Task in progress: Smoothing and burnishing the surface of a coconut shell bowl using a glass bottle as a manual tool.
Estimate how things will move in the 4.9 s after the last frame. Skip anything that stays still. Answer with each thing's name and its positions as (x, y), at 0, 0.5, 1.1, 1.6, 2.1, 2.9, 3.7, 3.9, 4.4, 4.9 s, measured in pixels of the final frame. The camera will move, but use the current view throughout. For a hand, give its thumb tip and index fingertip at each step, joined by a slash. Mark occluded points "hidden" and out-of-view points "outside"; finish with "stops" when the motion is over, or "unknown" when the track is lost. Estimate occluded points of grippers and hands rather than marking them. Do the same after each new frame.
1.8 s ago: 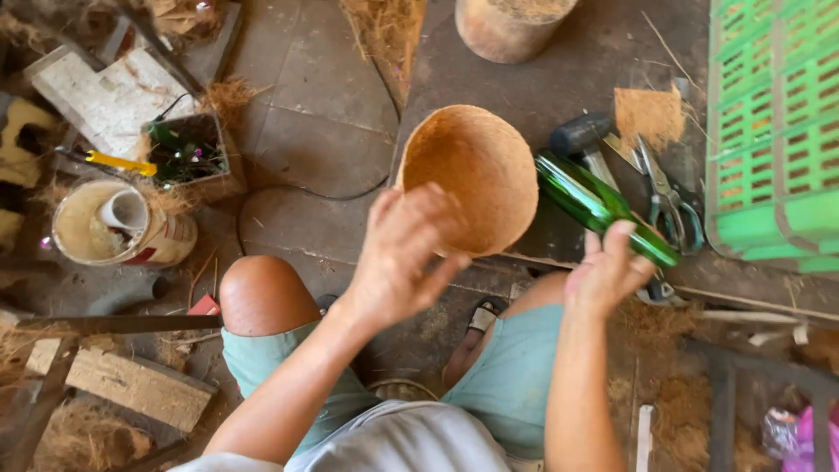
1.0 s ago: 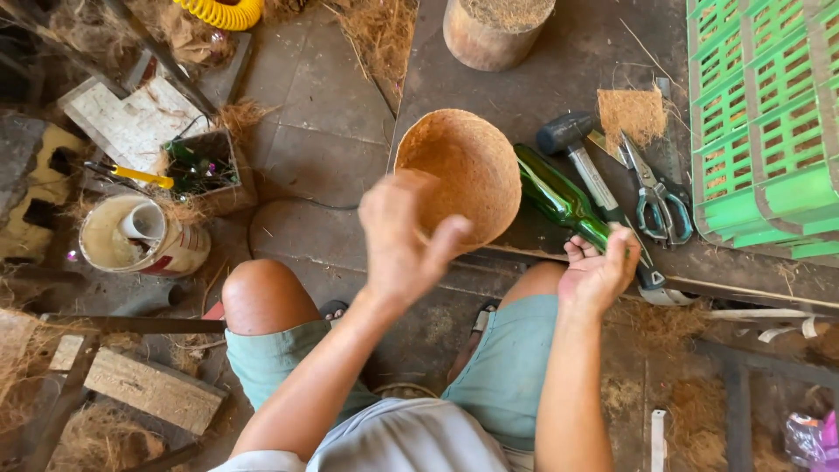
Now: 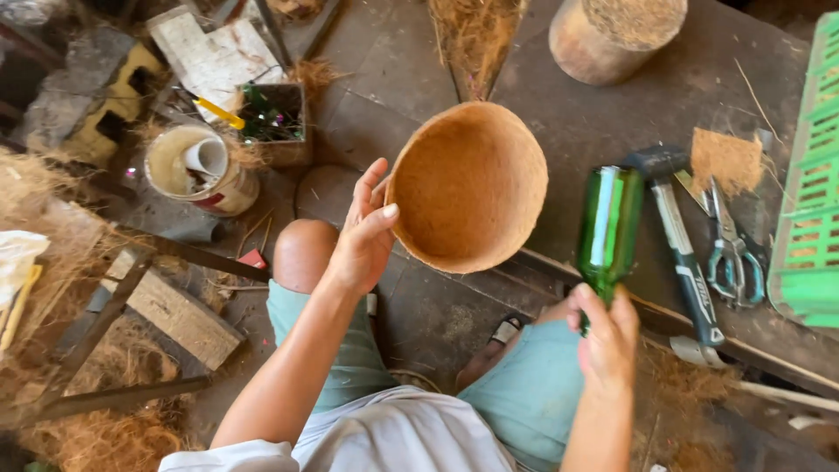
brown coconut fiber bowl: (467, 187) (461, 155) (492, 201) (471, 219) (466, 214) (470, 210) (544, 176) (555, 185) (557, 178) (558, 177)
green glass bottle: (607, 236) (633, 189) (669, 132) (637, 143) (629, 146) (643, 159) (708, 130) (696, 153) (738, 173) (710, 175)
left hand: (395, 211)/(385, 165) (374, 239)/(348, 133) (410, 288)/(383, 154) (400, 253)/(380, 149) (409, 269)/(386, 150) (420, 260)/(399, 167) (515, 169)/(496, 109) (520, 172)/(495, 118) (552, 256)/(554, 218) (555, 250)/(558, 220)
right hand: (582, 286)/(586, 289) (605, 239)/(607, 239) (586, 212)/(584, 174) (555, 216)/(565, 180) (549, 213)/(561, 174) (548, 234)/(565, 185) (626, 194)/(647, 161) (657, 210)/(681, 196) (717, 206)/(766, 189) (626, 233)/(634, 217)

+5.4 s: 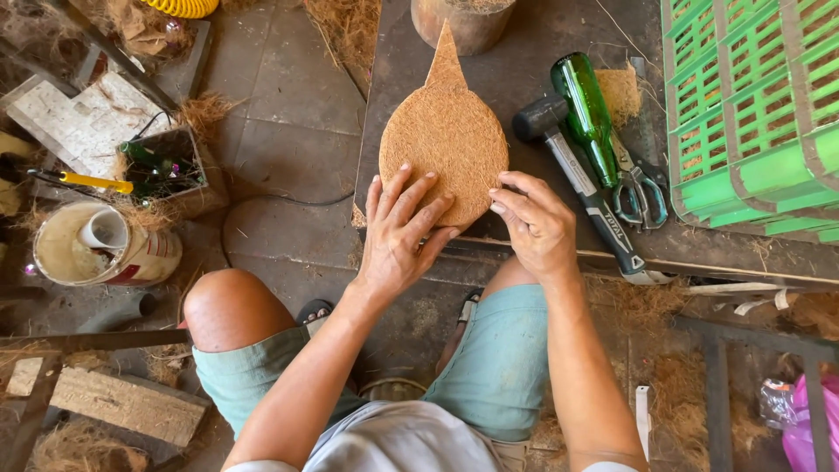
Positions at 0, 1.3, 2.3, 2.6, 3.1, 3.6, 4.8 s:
left hand: (457, 231)/(450, 201) (459, 230)/(453, 201) (419, 225)/(363, 156) (401, 198)/(371, 146) (416, 81)/(414, 71) (424, 85)/(423, 83) (434, 85)/(431, 79)
right hand: (493, 202)/(489, 193) (516, 169)/(513, 173) (557, 183)/(566, 153) (509, 161)/(511, 143) (442, 91)/(441, 52) (437, 91)/(433, 56) (462, 92)/(457, 80)

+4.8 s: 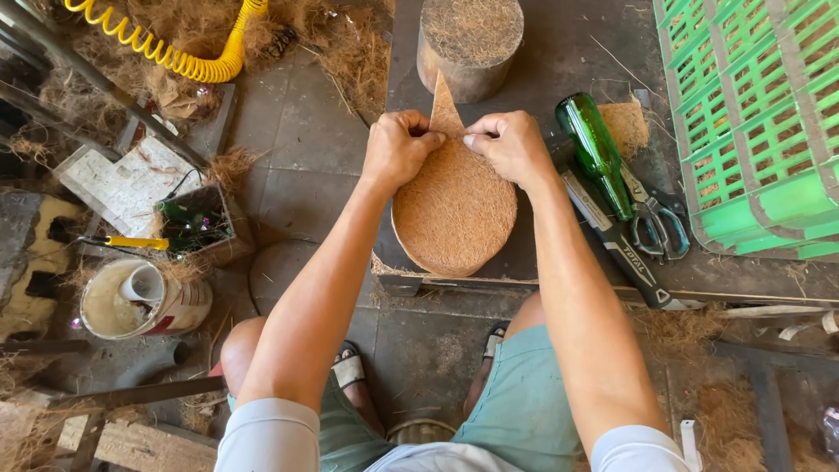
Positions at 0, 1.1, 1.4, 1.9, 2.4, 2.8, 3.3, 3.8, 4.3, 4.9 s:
brown coconut fiber bowl: (454, 205) (452, 199) (456, 188) (452, 192) (446, 193) (443, 192) (433, 197) (442, 201) stops
left hand: (442, 139)/(438, 132) (423, 236)/(389, 180) (415, 242)/(381, 173) (410, 251)/(370, 181) (410, 226)/(377, 179) (400, 220)/(374, 178) (376, 227)/(357, 178) (421, 286)/(362, 196) (435, 284)/(369, 192) (432, 277)/(363, 192)
right hand: (469, 142)/(464, 131) (508, 196)/(509, 169) (515, 205)/(528, 164) (511, 214)/(526, 172) (494, 200)/(501, 169) (497, 201)/(502, 172) (525, 200)/(500, 171) (524, 212)/(510, 190) (520, 213)/(506, 189) (515, 218)/(504, 191)

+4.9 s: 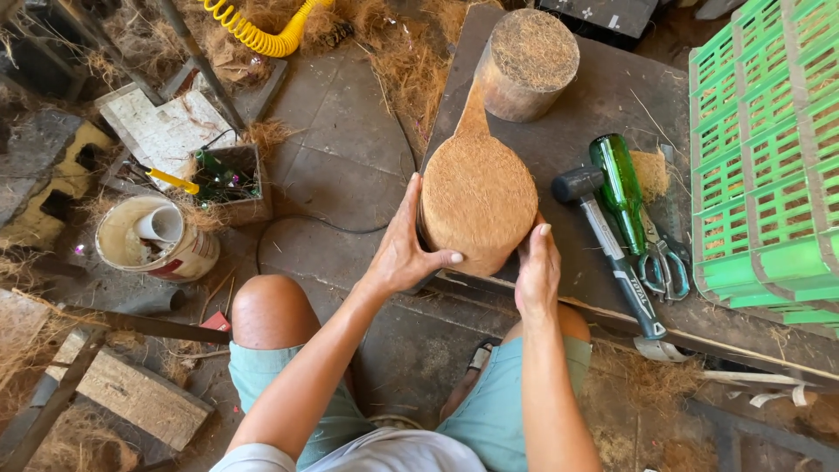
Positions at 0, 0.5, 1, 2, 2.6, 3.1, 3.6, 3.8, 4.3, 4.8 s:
brown coconut fiber bowl: (478, 205) (474, 153) (386, 181) (454, 181) (471, 185) stops
green glass bottle: (619, 190) (619, 190) (619, 190) (619, 190) (619, 190) (625, 171) (545, 139) (498, 120) (460, 132) (458, 141)
left hand: (466, 259)/(417, 172) (406, 171)/(398, 147) (307, 170)/(330, 158) (378, 177)/(387, 150) (395, 169)/(416, 148) (394, 161)/(418, 142) (391, 163)/(427, 145) (396, 161)/(431, 147) stops
right hand: (547, 225)/(539, 202) (524, 185)/(552, 142) (459, 186)/(459, 128) (443, 230)/(453, 219) (628, 209)/(631, 196) (624, 207)/(652, 171) unknown

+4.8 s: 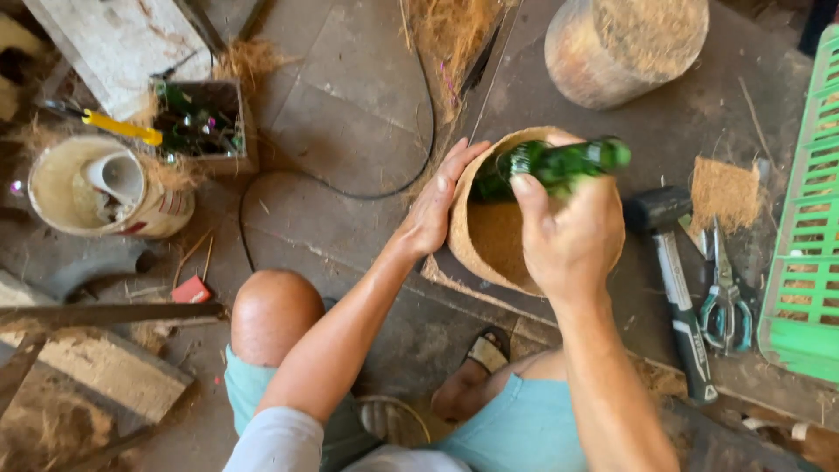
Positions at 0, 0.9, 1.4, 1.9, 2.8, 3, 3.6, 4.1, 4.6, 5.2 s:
brown coconut fiber bowl: (535, 212) (541, 209) (544, 206) (547, 214) (544, 215) (539, 214) (535, 212) (536, 210) (519, 220) (506, 218)
green glass bottle: (540, 169) (539, 161) (535, 187) (598, 184) (574, 175) (637, 182) (593, 149) (596, 164) (611, 197) (555, 165)
left hand: (446, 178)/(485, 146) (448, 180)/(486, 148) (450, 180)/(485, 148) (451, 179)/(485, 137) (453, 173)/(497, 146) (450, 168)/(499, 139) (559, 84)/(587, 167) (561, 85)/(592, 162) (475, 110)/(532, 142) (488, 103)/(550, 147)
right hand: (530, 173)/(564, 140) (515, 174)/(549, 149) (508, 210)/(540, 176) (588, 187)/(621, 165) (563, 173)/(589, 157) (630, 180)/(668, 161) (573, 150)/(615, 129) (593, 166)/(625, 145) (606, 199)/(635, 172) (534, 158)/(568, 145)

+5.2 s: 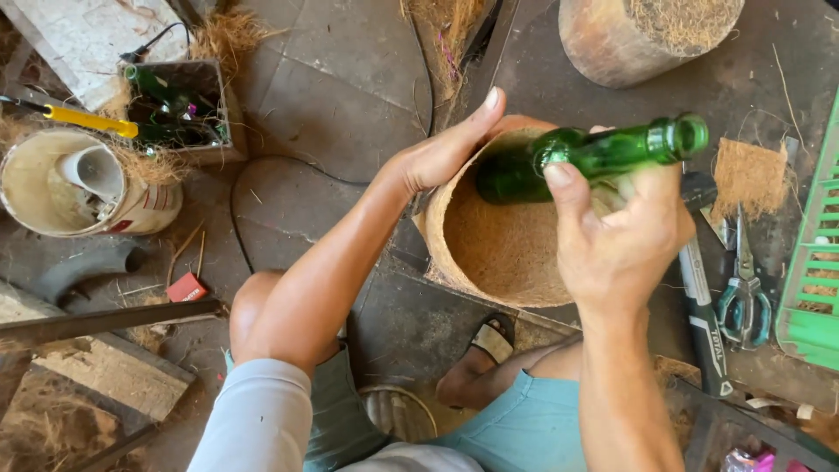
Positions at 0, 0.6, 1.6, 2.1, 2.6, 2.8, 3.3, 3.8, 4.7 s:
brown coconut fiber bowl: (519, 216) (514, 232) (505, 238) (513, 254) (523, 271) (531, 276) (535, 278) (556, 281) (555, 275)
green glass bottle: (577, 159) (630, 201) (568, 177) (593, 219) (559, 216) (549, 215) (579, 232) (592, 233) (654, 260)
left hand: (501, 87)/(569, 134) (487, 119)/(522, 119) (481, 131)/(538, 150) (438, 171)/(471, 155) (459, 216)/(508, 162) (459, 206)/(518, 161) (480, 209)/(519, 167) (466, 203)/(522, 158) (509, 205)/(531, 175)
right hand: (555, 154)/(594, 137) (632, 198)/(661, 174) (569, 190)/(600, 161) (582, 226)/(614, 189) (553, 226)/(588, 187) (533, 233)/(569, 195) (569, 233)/(607, 202) (577, 243)/(613, 207) (647, 261)/(679, 235)

